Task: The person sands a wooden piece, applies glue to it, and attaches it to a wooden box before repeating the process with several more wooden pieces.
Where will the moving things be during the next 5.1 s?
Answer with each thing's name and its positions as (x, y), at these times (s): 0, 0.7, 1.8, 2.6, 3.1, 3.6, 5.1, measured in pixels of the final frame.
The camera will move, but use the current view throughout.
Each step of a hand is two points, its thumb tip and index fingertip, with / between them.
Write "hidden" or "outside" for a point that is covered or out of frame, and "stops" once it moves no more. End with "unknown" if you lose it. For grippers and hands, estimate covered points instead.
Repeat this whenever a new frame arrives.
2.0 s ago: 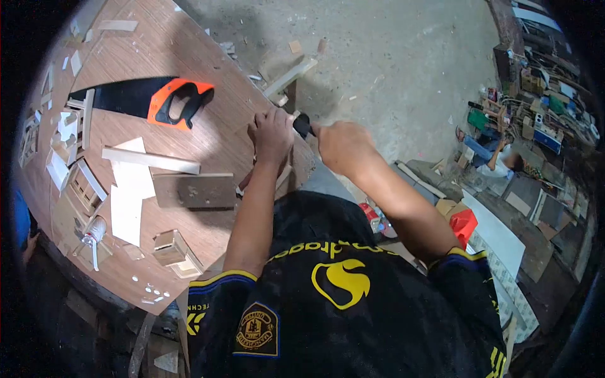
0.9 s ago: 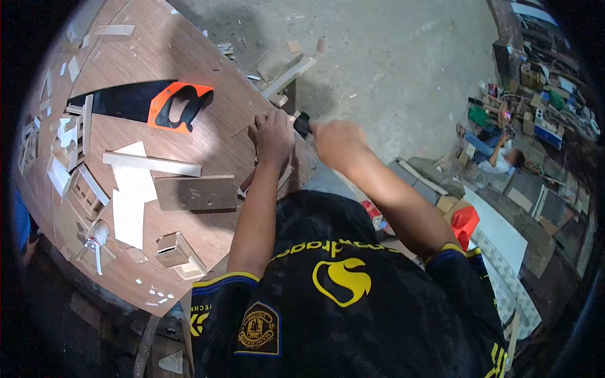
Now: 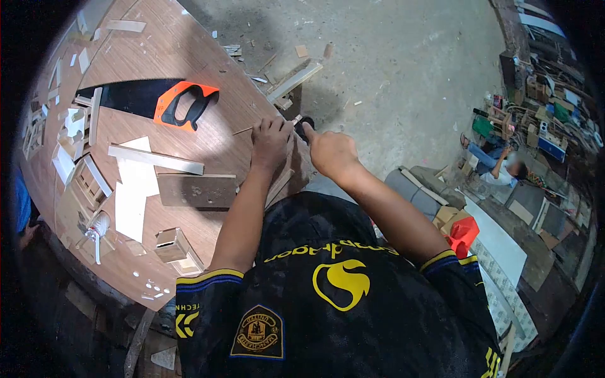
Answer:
thin black hand saw: (299, 123) (302, 126) (352, 140) (277, 115) (258, 124) stops
short wooden strip: (294, 122) (295, 121) (287, 128) (230, 161) (182, 193) (161, 198) (297, 219)
wooden sanding block with maroon sandpaper: (251, 184) (251, 184) (251, 184) (251, 184) (251, 184) (251, 184) (331, 230)
left hand: (289, 135)/(290, 127) (289, 134)/(292, 123) (289, 125)/(283, 124) (231, 165)/(239, 160) (186, 188)/(192, 192) (167, 191)/(167, 195) (303, 223)/(305, 229)
right hand: (319, 144)/(308, 125) (315, 140)/(313, 134) (374, 164)/(368, 152) (301, 168)/(291, 140) (296, 167)/(284, 150) (313, 183)/(303, 171) (339, 233)/(329, 222)

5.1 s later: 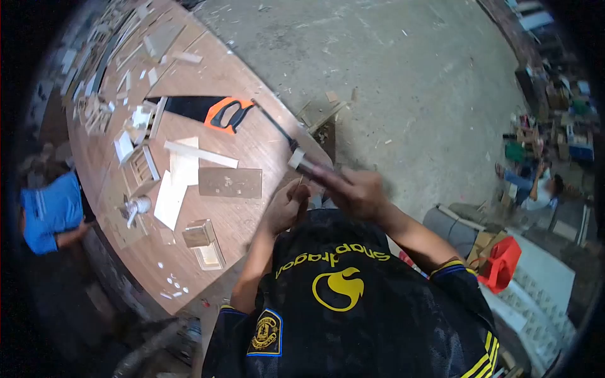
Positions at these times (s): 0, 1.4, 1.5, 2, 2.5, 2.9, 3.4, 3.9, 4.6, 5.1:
short wooden strip: (301, 183) (366, 208) (355, 213) (351, 218) (359, 215) (366, 211) (364, 203) (351, 202) (349, 215) (352, 209)
wooden sanding block with maroon sandpaper: (320, 173) (420, 177) (400, 215) (396, 221) (406, 220) (404, 174) (406, 185) (403, 192) (381, 202) (400, 169)
left hand: (305, 186)/(308, 197) (370, 212)/(367, 220) (361, 217)/(359, 222) (361, 223)/(358, 216) (363, 213)/(364, 227) (359, 203)/(367, 222) (364, 205)/(361, 217) (359, 207)/(357, 201) (346, 197)/(358, 209) (343, 201)/(355, 213)
right hand: (333, 189)/(320, 170) (415, 198)/(428, 176) (403, 236)/(407, 213) (405, 228)/(406, 202) (413, 229)/(423, 207) (401, 195)/(410, 166) (411, 208)/(412, 183) (405, 216)/(414, 190) (382, 216)/(382, 201) (399, 196)/(407, 172)

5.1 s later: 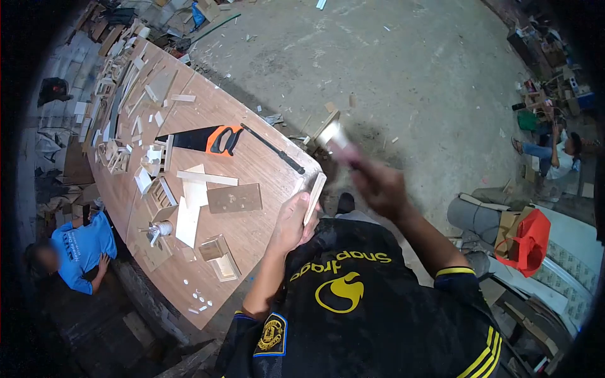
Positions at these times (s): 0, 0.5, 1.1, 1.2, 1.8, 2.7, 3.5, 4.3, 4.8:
short wooden strip: (314, 198) (277, 184) (285, 194) (291, 197) (298, 225) (247, 227) (259, 200) (226, 227) (203, 233)
wooden sanding block with maroon sandpaper: (343, 149) (331, 170) (330, 170) (330, 172) (301, 209) (254, 174) stops
small wooden box with raised end: (219, 258) (219, 258) (219, 258) (219, 258) (219, 258) (219, 258) (217, 253) (223, 250) (230, 236)
left hand: (302, 192)/(319, 203) (268, 191)/(289, 202) (266, 195)/(290, 211) (276, 196)/(299, 213) (290, 222)/(305, 232) (244, 228)/(249, 228) (235, 259)/(206, 263) (216, 260)/(228, 250) (202, 245)/(222, 225)
right hand: (355, 177)/(350, 150) (344, 196)/(337, 167) (341, 199)/(339, 170) (341, 202)/(341, 171) (323, 216)/(314, 198) (262, 200)/(255, 179) (260, 211)/(261, 206) (235, 234)/(229, 224) (217, 230)/(203, 223)

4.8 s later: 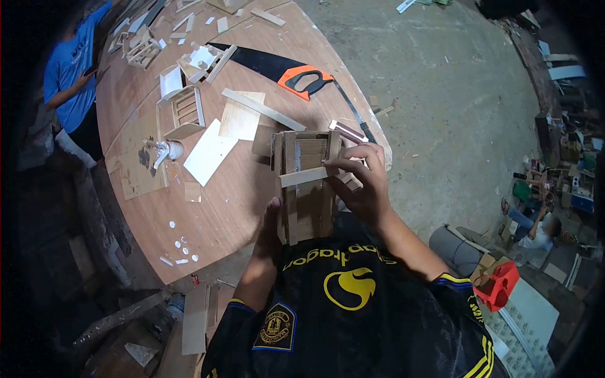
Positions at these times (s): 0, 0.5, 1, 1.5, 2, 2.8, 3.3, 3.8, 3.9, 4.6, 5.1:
short wooden strip: (314, 175) (347, 192) (327, 196) (330, 187) (329, 183) (324, 186) (370, 162) (344, 155) (358, 147) (376, 111) (373, 121)
small wooden box with raised end: (305, 189) (288, 154) (256, 126) (252, 120) (254, 113) (249, 118) (255, 135) (266, 140) (272, 143) (300, 156) (302, 156)
left hand: (267, 189)/(290, 171) (271, 189)/(300, 152) (257, 194)/(284, 132) (259, 186)/(274, 139) (263, 177)/(276, 128) (247, 178)/(257, 128) (216, 175)/(270, 112) unknown
right hand: (333, 179)/(332, 163) (339, 202)/(342, 186) (315, 217)/(323, 189) (315, 207)/(323, 180) (316, 200)/(324, 175) (316, 199)/(323, 177) (341, 179)/(353, 154) (323, 190)/(335, 150) (327, 181)/(341, 142) (344, 138)/(359, 105) (354, 139)/(363, 116)

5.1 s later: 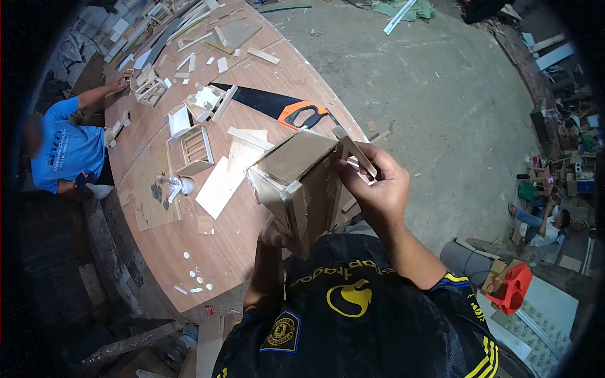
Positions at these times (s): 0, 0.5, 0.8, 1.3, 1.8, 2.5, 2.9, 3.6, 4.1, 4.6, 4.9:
short wooden strip: (355, 152) (353, 161) (350, 162) (343, 168) (347, 187) (333, 204) (341, 211) (358, 136) (361, 131) (316, 189) (314, 180)
small wooden box with raised end: (299, 187) (294, 186) (293, 189) (290, 193) (270, 187) (256, 176) (257, 176) (305, 178) (308, 179) hidden hidden
right hand: (340, 170)/(347, 149) (329, 179)/(342, 150) (326, 182)/(339, 150) (325, 192)/(337, 159) (319, 220)/(331, 184) (325, 223)/(327, 194) (326, 222)/(331, 199) (335, 161)/(343, 136) (339, 153)/(346, 136) (341, 190)/(333, 162) (339, 189)/(332, 168)

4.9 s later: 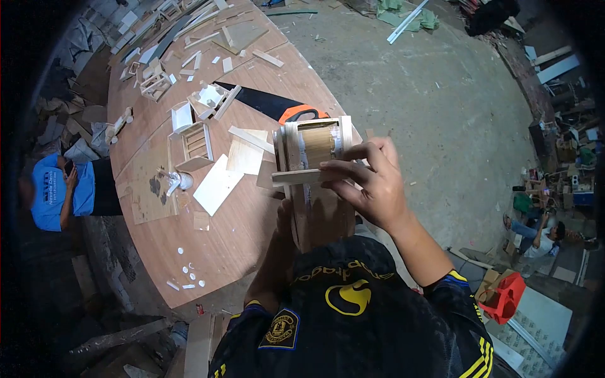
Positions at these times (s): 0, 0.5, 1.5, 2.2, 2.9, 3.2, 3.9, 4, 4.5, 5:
short wooden strip: (312, 176) (315, 180) (321, 188) (321, 203) (328, 206) (325, 206) (310, 196) stops
right hand: (335, 186)/(330, 164) (373, 169)/(374, 143) (341, 196)/(340, 179) (341, 206)/(337, 193) (342, 210)/(339, 197) (339, 211)/(337, 197) (377, 192)/(373, 180) (369, 194)/(365, 183) (364, 184)/(356, 173) (346, 200)/(346, 184)

